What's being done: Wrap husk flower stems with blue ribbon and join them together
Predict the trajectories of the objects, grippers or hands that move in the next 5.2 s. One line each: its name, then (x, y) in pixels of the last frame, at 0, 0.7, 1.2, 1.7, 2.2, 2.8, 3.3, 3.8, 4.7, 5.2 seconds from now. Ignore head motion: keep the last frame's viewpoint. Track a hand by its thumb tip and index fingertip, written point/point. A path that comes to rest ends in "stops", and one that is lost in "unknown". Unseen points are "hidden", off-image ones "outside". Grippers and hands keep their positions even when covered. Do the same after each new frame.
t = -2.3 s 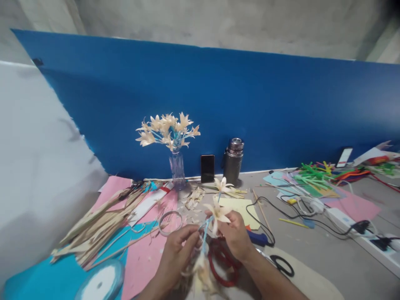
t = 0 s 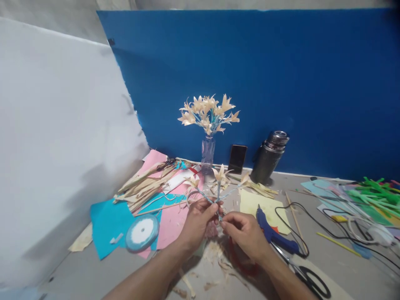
husk flower sprig with blue stems: (218, 197) (215, 200) (214, 202) (225, 210) (230, 208) (214, 193) (210, 194) (198, 193) stops
left hand: (220, 204)/(220, 207) (210, 194)/(216, 199) (211, 194)/(210, 207) (220, 204)/(219, 215) (226, 211)/(224, 202) (216, 197)/(212, 197) (216, 198)/(212, 203) (207, 195)/(205, 199) (208, 197)/(203, 199) (206, 198)/(205, 199)
right hand: (223, 224)/(222, 231) (223, 220)/(222, 226) (223, 221)/(220, 225) (224, 217)/(224, 233) (228, 214)/(225, 226) (225, 216)/(223, 222) (225, 217)/(222, 219) (221, 222)/(219, 230) (219, 227)/(220, 234) (216, 232)/(218, 238)

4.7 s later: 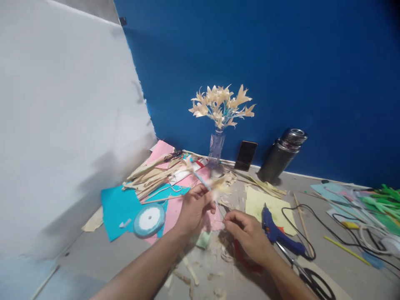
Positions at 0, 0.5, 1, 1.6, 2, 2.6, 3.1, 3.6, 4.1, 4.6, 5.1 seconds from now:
husk flower sprig with blue stems: (207, 187) (208, 186) (211, 183) (242, 221) (230, 205) (233, 209) (233, 206) (215, 191) (219, 192) (229, 203) (233, 206)
left hand: (216, 193)/(211, 194) (216, 194)/(213, 194) (216, 197)/(215, 200) (238, 234)/(240, 243) (234, 214)/(231, 221) (235, 218)/(239, 220) (234, 214)/(231, 219) (221, 197)/(217, 202) (221, 197)/(219, 206) (232, 210)/(230, 217) (233, 210)/(232, 209)
right hand: (226, 223)/(226, 230) (222, 227)/(224, 233) (228, 218)/(224, 217) (244, 215)/(234, 212) (241, 209)/(241, 205) (243, 205)/(242, 206) (244, 203)/(243, 205) (231, 211)/(229, 213) (226, 216)/(223, 218) (237, 206)/(236, 208) (240, 207)/(238, 213)

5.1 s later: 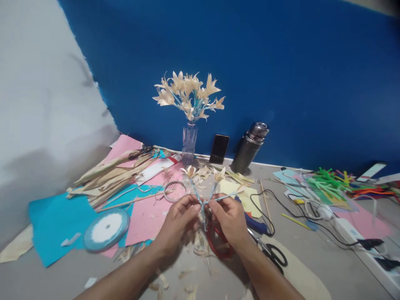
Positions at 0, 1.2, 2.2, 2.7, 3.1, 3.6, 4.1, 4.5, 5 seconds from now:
husk flower sprig with blue stems: (204, 201) (197, 197) (197, 199) (199, 202) (195, 194) (198, 190) (179, 203) (183, 192) (196, 179)
left hand: (203, 205)/(204, 204) (195, 200)/(192, 202) (196, 202)/(191, 205) (195, 204)/(192, 207) (191, 200)/(187, 203) (191, 198)/(188, 195) (185, 208)/(182, 220) (170, 206)/(170, 213) (166, 175)/(165, 178)
right hand: (210, 201)/(208, 207) (211, 202)/(211, 215) (219, 196)/(219, 213) (209, 200)/(206, 215) (195, 218)/(198, 221) (199, 211)/(203, 217) (192, 228)/(191, 233) (195, 222)/(198, 229) (203, 211)/(204, 217)

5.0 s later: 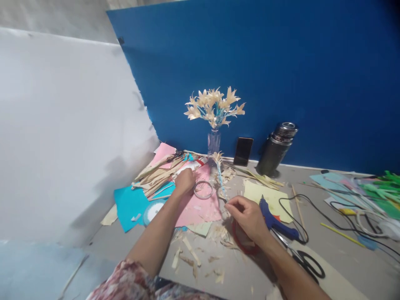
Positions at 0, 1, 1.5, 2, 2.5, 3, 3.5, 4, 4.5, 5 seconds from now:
husk flower sprig with blue stems: (221, 178) (177, 187) stops
single husk flower on bare wire: hidden hidden (226, 184) (232, 181) (263, 183) (229, 209) (223, 210) hidden hidden hidden
light blue ribbon spool: (153, 212) (153, 212) (153, 212) (153, 212) (153, 212) (159, 213) (160, 211) (187, 226) (215, 247) (216, 252)
left hand: (195, 174)/(195, 176) (150, 206)/(150, 205) (224, 205)/(221, 205) (234, 210)/(231, 215) (212, 188)/(208, 203) (163, 220)/(161, 215) (165, 218)/(160, 203) (173, 224)/(189, 207) (211, 255)/(227, 225) (211, 260)/(231, 235)
right hand: (227, 206)/(229, 212) (182, 202)/(187, 200) (230, 209)/(229, 210) (237, 195)/(238, 198) (258, 190)/(259, 194) (231, 212)/(233, 217) (227, 218)/(227, 222) (223, 211)/(220, 214) (231, 211)/(230, 218) (246, 214)/(240, 218)

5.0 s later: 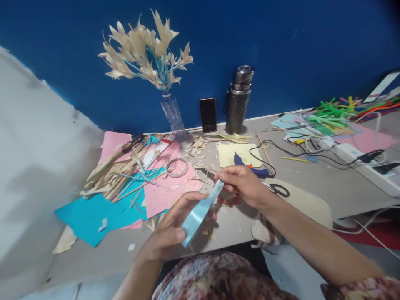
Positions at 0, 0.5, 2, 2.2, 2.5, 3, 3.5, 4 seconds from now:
light blue ribbon spool: (194, 222) (201, 218) (196, 214) (198, 207) (194, 208) (179, 225) (182, 242) (172, 237)
black-handled scissors: (273, 188) (273, 188) (273, 189) (272, 198) (268, 217) (245, 220) (225, 230) (225, 240)
left hand: (186, 235)/(206, 199) (193, 227)/(211, 196) (194, 213)/(206, 192) (196, 209)/(206, 186) (191, 213)/(203, 179) (167, 246)/(184, 178) (158, 269)/(184, 175) (147, 259)/(194, 188)
right hand: (218, 174)/(215, 179) (222, 188)/(222, 193) (279, 194)/(282, 198) unknown

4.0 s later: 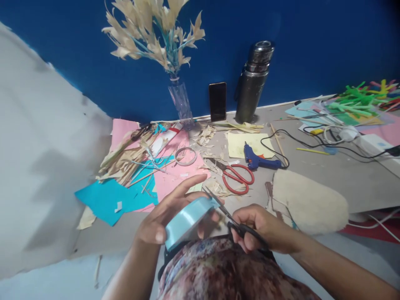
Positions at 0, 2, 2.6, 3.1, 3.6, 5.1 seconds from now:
light blue ribbon spool: (187, 222) (171, 210) (131, 210) (118, 203) stops
black-handled scissors: (237, 227) (279, 188) stops
short strip of light blue ribbon: hidden (202, 178) (211, 181) (205, 177) (200, 175) (193, 170)
left hand: (165, 241)/(207, 176) (137, 225)/(184, 159) (123, 221)/(129, 178) (156, 182)/(158, 184) (201, 168)/(195, 174) (195, 165)/(191, 168)
right hand: (240, 253)/(237, 243) (285, 179)/(286, 180) (216, 158)/(223, 167) (206, 159)/(211, 165) (216, 152)/(215, 159) (214, 153)/(216, 158)

